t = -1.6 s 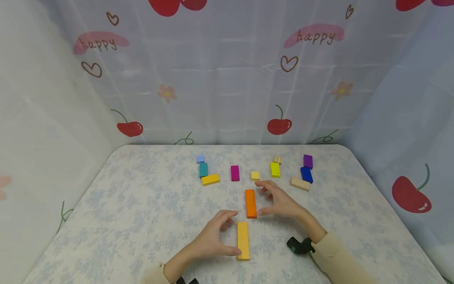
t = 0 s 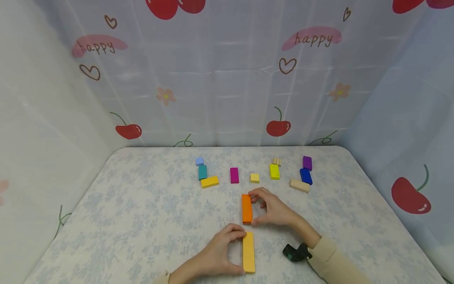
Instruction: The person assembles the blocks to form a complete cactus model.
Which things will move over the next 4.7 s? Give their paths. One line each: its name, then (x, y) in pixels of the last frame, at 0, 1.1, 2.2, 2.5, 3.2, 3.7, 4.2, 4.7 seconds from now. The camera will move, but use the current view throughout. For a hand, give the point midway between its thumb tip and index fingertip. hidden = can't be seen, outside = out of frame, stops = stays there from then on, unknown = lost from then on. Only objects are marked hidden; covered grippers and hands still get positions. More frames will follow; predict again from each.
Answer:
right hand: (250, 207) (249, 212) (249, 213) (249, 213) (253, 205) (258, 183) (260, 175) (259, 177)

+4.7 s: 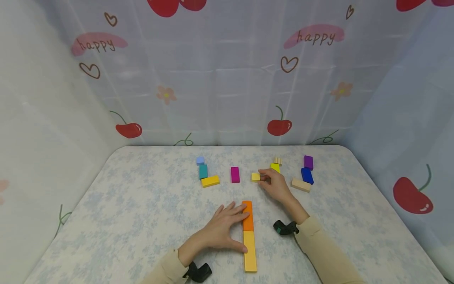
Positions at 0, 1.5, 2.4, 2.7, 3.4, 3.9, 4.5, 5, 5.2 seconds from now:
small pale yellow cube: (255, 177) (253, 182) (247, 195) stops
right hand: (260, 177) (257, 183) (251, 195) (252, 196) (251, 196) (268, 192) (307, 184) (311, 186) (310, 187)

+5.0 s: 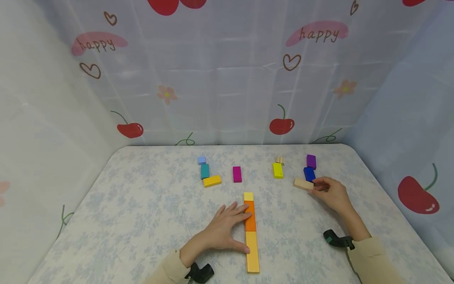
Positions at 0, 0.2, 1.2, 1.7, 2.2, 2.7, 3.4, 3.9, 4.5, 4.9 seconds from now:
natural wood block: (304, 185) (303, 185) (290, 190) (270, 204) (265, 210) stops
right hand: (313, 186) (313, 187) (299, 191) (280, 205) (275, 211) (274, 213) (279, 208) (305, 183) (314, 172) (312, 174)

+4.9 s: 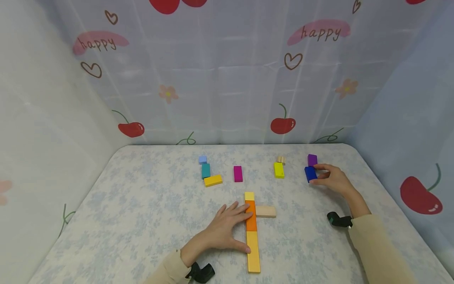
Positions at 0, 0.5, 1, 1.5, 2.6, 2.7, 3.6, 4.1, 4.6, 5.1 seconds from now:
dark blue block: (311, 174) (310, 174) (309, 175) (295, 179) (272, 194) stops
right hand: (314, 174) (314, 175) (314, 175) (300, 178) (277, 195) (276, 196) (275, 198) (275, 198) (276, 197) (287, 176)

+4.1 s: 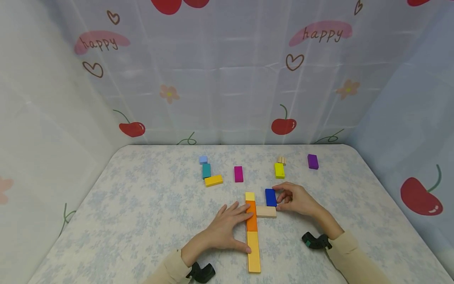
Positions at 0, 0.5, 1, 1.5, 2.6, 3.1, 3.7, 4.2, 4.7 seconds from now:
lemon yellow block: (279, 170) (279, 170) (279, 170) (280, 171) (278, 172) (274, 174) (270, 180) stops
right hand: (276, 198) (277, 197) (287, 177) (284, 171) (283, 172) (280, 173) (275, 179) stops

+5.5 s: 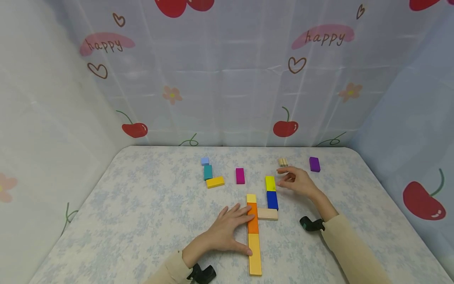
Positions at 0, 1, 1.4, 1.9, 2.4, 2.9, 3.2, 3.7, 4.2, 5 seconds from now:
magenta block: (240, 176) (240, 176) (240, 176) (240, 176) (240, 176) (240, 176) (240, 176) (248, 177) (251, 185) (251, 186)
right hand: (279, 178) (271, 201) stops

